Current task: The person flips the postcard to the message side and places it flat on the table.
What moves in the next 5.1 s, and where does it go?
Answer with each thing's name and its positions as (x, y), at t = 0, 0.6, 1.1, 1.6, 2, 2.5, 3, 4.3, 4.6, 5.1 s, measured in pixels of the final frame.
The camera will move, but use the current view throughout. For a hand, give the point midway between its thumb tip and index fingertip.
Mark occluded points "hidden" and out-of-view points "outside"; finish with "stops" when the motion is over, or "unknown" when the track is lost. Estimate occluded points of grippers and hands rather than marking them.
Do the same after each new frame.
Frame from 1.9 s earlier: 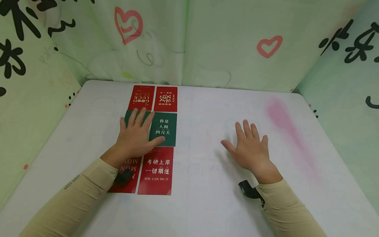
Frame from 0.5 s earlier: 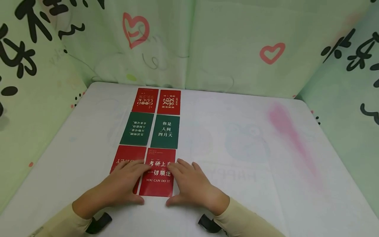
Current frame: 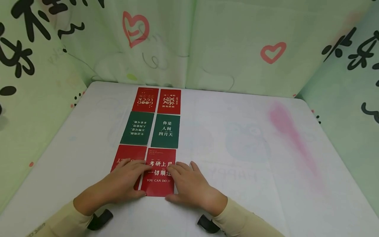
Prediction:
red YOU CAN DO IT postcard: (159, 172) (158, 170) (161, 165) (160, 164) (160, 163) (160, 171) stops
left hand: (155, 182) (155, 178) (152, 164) (152, 157) (155, 160) (156, 166) (156, 168) (158, 161) (162, 141) (167, 138)
right hand: (173, 182) (176, 178) (181, 166) (183, 158) (179, 159) (177, 165) (176, 167) (179, 157) (183, 142) (180, 138)

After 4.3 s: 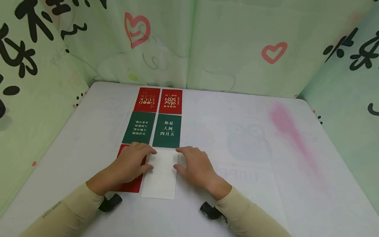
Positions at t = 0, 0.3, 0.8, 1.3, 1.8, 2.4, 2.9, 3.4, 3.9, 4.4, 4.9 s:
green postcard with three lines of large text: (168, 130) (168, 130) (168, 131) (168, 131) (168, 129) (168, 130) (171, 121) (171, 122) (170, 122) (169, 126) (169, 128)
left hand: (160, 160) (164, 140) (169, 138) (169, 138) (167, 134) (164, 127) (163, 115) (166, 117) (167, 120) (167, 124) (167, 127)
right hand: (181, 156) (184, 142) (181, 137) (181, 138) (183, 136) (185, 130) (192, 118) (189, 120) (186, 122) (184, 126) (183, 129)

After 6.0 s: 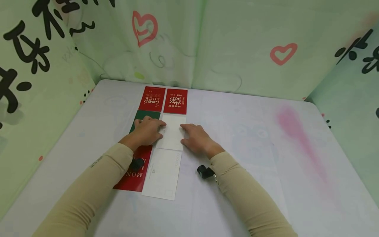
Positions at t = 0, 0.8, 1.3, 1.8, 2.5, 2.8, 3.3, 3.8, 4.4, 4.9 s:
red postcard with large Chinese character: (176, 101) (176, 101) (176, 101) (175, 100) (175, 99) (175, 99) (173, 96) (175, 93) (176, 92) (176, 96)
left hand: (169, 131) (170, 133) (174, 106) (176, 106) (175, 108) (174, 107) (172, 96) (172, 88) (176, 92) (178, 98)
right hand: (186, 132) (186, 133) (191, 109) (188, 107) (187, 107) (191, 105) (193, 97) (198, 93) (194, 95) (192, 101)

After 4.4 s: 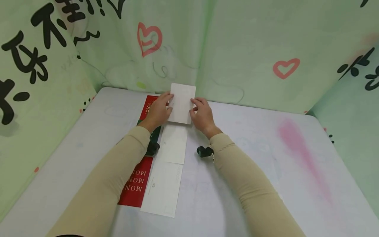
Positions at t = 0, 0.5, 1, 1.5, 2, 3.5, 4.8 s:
red postcard with large Chinese character: (182, 104) (181, 108) (180, 109) (180, 111) stops
left hand: (179, 102) (180, 107) (179, 111) (178, 113) (177, 115) (178, 113) (131, 189)
right hand: (196, 105) (195, 111) (193, 114) (193, 116) unknown

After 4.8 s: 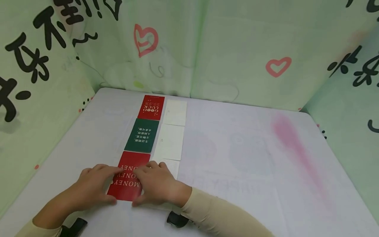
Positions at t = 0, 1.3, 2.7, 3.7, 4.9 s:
red MONEY postcard: (129, 176) (126, 170) (126, 164) (127, 174) (128, 176)
left hand: (129, 185) (120, 170) (123, 161) (127, 172) (128, 170)
right hand: (140, 187) (140, 170) (143, 161) (145, 171) (146, 172)

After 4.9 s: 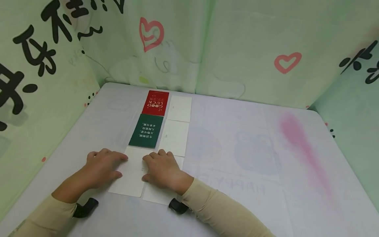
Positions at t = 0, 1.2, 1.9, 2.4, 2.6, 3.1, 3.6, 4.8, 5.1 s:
green postcard with four lines of small text: (146, 131) (147, 131) (146, 129) (147, 128) (146, 131) (143, 121) (145, 120) (147, 129) (147, 130)
left hand: (132, 166) (149, 135) (150, 135) (144, 134) (142, 132) (137, 120) (137, 114) (146, 129) (146, 130)
right hand: (150, 168) (157, 138) (159, 136) (163, 134) (162, 134) (164, 122) (164, 119) (162, 130) (162, 131)

